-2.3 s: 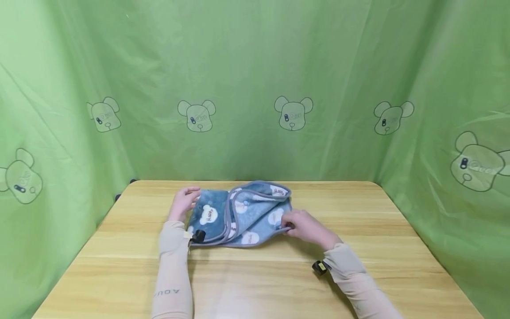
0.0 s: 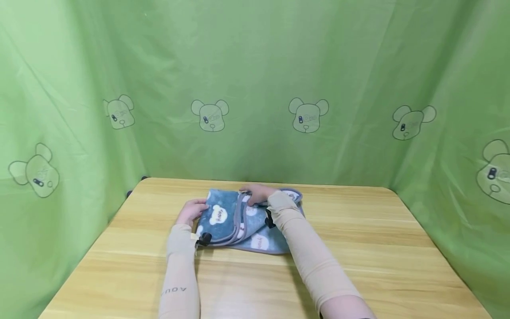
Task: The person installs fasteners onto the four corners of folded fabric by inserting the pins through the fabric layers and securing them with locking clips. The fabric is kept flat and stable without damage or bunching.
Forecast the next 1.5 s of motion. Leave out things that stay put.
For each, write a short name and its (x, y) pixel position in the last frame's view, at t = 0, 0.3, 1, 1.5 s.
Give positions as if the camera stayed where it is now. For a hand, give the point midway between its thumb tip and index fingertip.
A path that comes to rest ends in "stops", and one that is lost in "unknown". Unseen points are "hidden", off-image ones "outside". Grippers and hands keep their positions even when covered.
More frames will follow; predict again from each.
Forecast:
right hand: (257, 196) (259, 196) (276, 196) (307, 236)

